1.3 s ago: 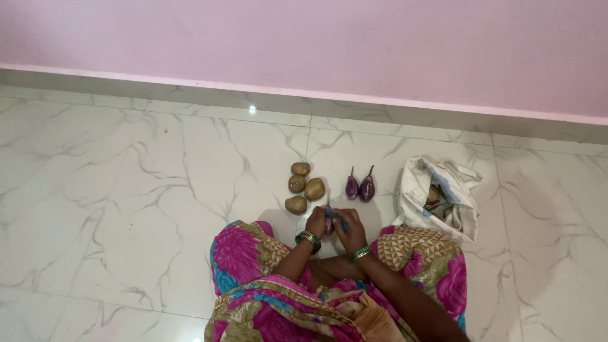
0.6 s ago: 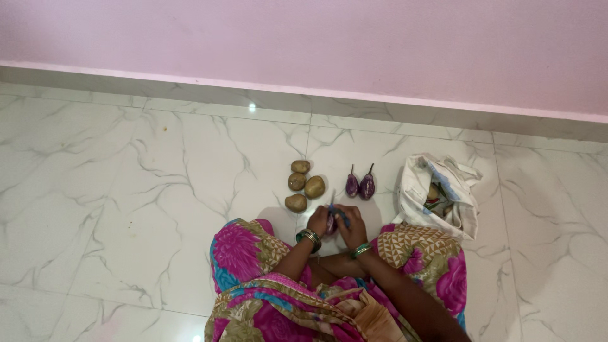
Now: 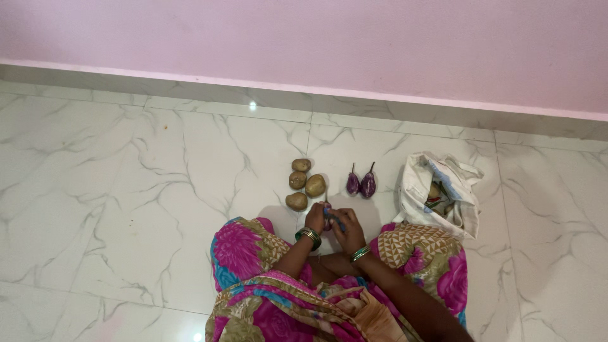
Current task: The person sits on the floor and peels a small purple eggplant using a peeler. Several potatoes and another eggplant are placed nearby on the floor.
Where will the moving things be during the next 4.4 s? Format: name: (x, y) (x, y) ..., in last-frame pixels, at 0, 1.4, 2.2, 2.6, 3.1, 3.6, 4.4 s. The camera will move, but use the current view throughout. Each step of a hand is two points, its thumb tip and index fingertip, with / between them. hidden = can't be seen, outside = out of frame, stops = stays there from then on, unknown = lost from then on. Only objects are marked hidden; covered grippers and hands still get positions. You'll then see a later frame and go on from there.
small purple eggplant: (327, 217) (323, 211) (326, 216) (322, 212) (337, 224) (330, 220) (336, 224)
blue peeler: (333, 217) (329, 220) (334, 217) (330, 218) (343, 205) (338, 210) (344, 207)
left hand: (325, 203)/(329, 204) (320, 200)/(324, 200) (322, 197)/(329, 202) (317, 198)/(318, 201) (341, 209)/(334, 209) (327, 204)/(330, 208) (338, 209)/(335, 213)
right hand: (333, 221)/(330, 211) (329, 224)/(326, 215) (334, 221)/(331, 211) (331, 227)/(328, 214) (344, 208)/(342, 200) (338, 213)/(336, 203) (344, 208)/(342, 200)

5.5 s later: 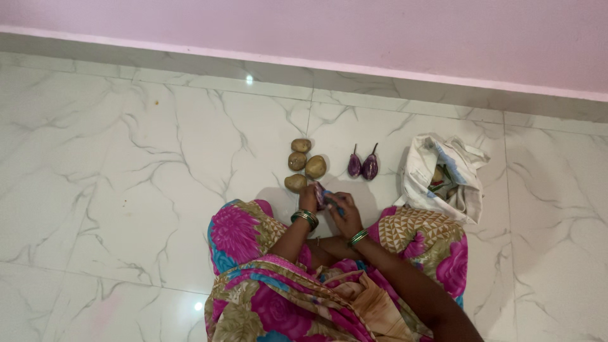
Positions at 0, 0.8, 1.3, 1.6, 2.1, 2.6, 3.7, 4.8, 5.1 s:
small purple eggplant: (319, 197) (320, 191) (325, 200) (327, 198) (320, 190) (332, 202) (331, 200) (320, 189) (335, 202)
blue peeler: (329, 198) (327, 199) (335, 198) (335, 196) (327, 198) (342, 192) (340, 191) (328, 197) (345, 192)
left hand: (315, 181)/(322, 184) (313, 177)/(319, 184) (320, 180)/(323, 186) (323, 180)/(328, 186) (313, 174)/(317, 180) (331, 185)/(331, 189) (326, 183)/(329, 192) (318, 176)/(317, 172) (332, 184)/(334, 191)
right hand: (330, 206)/(328, 195) (327, 209)/(323, 197) (335, 203)/(332, 192) (334, 204)/(330, 194) (326, 212)/(321, 201) (339, 195)/(338, 184) (338, 196)/(337, 185) (327, 211)/(322, 199) (341, 194)/(338, 184)

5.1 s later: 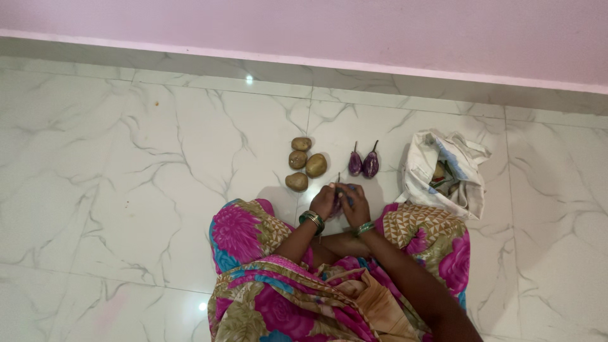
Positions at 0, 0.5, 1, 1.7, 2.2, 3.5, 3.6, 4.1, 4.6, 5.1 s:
small purple eggplant: (336, 202) (321, 190) (319, 192) (320, 191) (331, 196) (329, 199) (320, 192) (334, 202) (334, 204) (323, 190)
blue peeler: (346, 192) (329, 196) (327, 197) (328, 196) (345, 190) (336, 195) (327, 198) (342, 192) (343, 192) (329, 199)
left hand: (333, 184)/(335, 191) (316, 176)/(320, 178) (310, 177)/(313, 181) (313, 178)/(317, 181) (328, 183)/(328, 184) (326, 186)/(326, 188) (314, 177)/(316, 181) (334, 189)/(331, 191) (331, 190)/(332, 196) (320, 181)/(321, 178)
right hand: (341, 194)/(339, 184) (329, 209)/(323, 198) (328, 212)/(322, 200) (327, 212)/(323, 200) (345, 194)/(343, 181) (340, 202)/(339, 185) (331, 215)/(324, 197) (344, 199)/(341, 183) (346, 199)/(341, 182) (335, 212)/(327, 194)

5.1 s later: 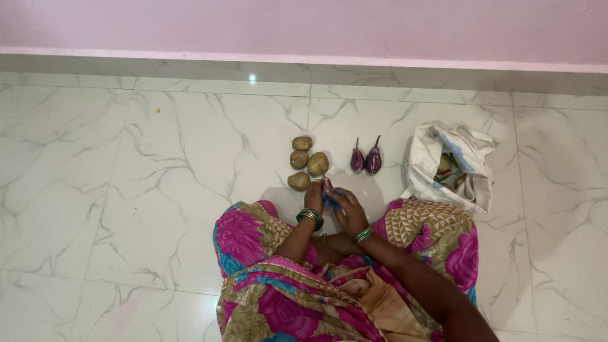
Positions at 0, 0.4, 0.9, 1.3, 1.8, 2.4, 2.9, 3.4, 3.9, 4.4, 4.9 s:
small purple eggplant: (327, 188) (334, 202) (340, 207) (325, 192) (324, 194) (339, 201) (339, 204) (330, 198) (322, 188) (336, 200) (342, 205)
blue peeler: (332, 197) (339, 194) (347, 192) (330, 201) (334, 196) (346, 187) (347, 186) (338, 194) (329, 197) (342, 188) (349, 184)
left hand: (323, 179)/(324, 176) (328, 186)/(329, 190) (340, 194)/(335, 195) (318, 177)/(322, 183) (324, 178)/(324, 178) (335, 187)/(334, 192) (339, 190)/(335, 193) (325, 182)/(325, 185) (313, 176)/(317, 179) (330, 183)/(332, 186) (341, 191)/(339, 192)
right hand: (339, 210)/(329, 192) (345, 202)/(340, 184) (345, 197)/(341, 186) (338, 216)/(325, 201) (339, 209)/(340, 188) (348, 194)/(349, 181) (347, 190)/(346, 182) (341, 205)/(337, 189) (335, 212)/(326, 198) (346, 195)/(345, 182) (349, 187)/(350, 180)

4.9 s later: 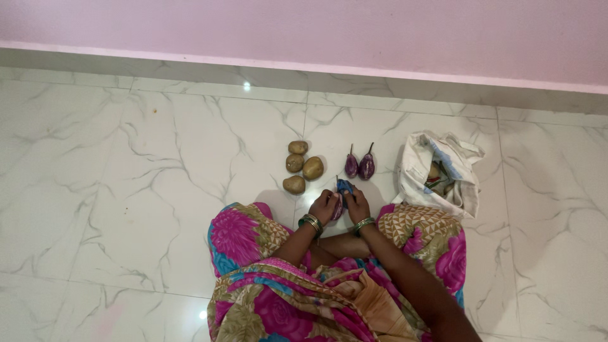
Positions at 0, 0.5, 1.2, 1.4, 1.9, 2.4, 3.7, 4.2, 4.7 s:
small purple eggplant: (337, 207) (326, 200) (325, 195) (338, 206) (319, 192) (319, 191) (319, 191) (332, 203) (336, 207)
blue peeler: (344, 187) (334, 194) (332, 195) (345, 186) (326, 197) (325, 195) (325, 197) (338, 189) (342, 187)
left hand: (336, 194)/(334, 195) (319, 184)/(321, 188) (318, 183)/(321, 186) (337, 194)/(334, 197) (311, 182)/(315, 184) (311, 180)/(315, 184) (314, 181)/(315, 184) (330, 191)/(329, 190) (337, 193)/(336, 195)
right hand: (344, 189)/(345, 183) (336, 206)/(332, 190) (336, 207)/(331, 192) (345, 189)/(345, 181) (332, 211)/(325, 196) (331, 211)/(324, 196) (330, 211)/(324, 198) (342, 195)/(340, 182) (344, 191)/(344, 180)

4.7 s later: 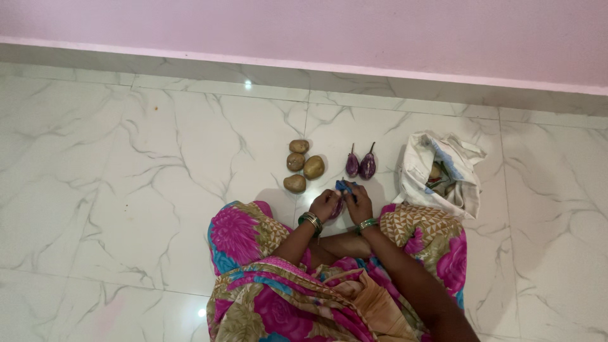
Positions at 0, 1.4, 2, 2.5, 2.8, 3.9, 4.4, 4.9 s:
small purple eggplant: (336, 207) (338, 210) (335, 209) (322, 197) (339, 208) (324, 197) (321, 196) (335, 206)
blue peeler: (343, 187) (344, 190) (340, 191) (330, 204) (344, 195) (328, 202) (328, 204) (343, 191)
left hand: (338, 193)/(336, 195) (342, 200)/(336, 203) (333, 196)/(332, 199) (317, 183)/(319, 184) (335, 194)/(334, 201) (317, 183)/(318, 185) (315, 182)/(316, 187) (335, 192)/(331, 194)
right hand: (345, 191)/(345, 180) (344, 191)/(346, 184) (341, 195)/(340, 185) (331, 213)/(324, 201) (343, 197)/(340, 186) (331, 208)/(330, 196) (332, 211)/(327, 198) (344, 193)/(345, 181)

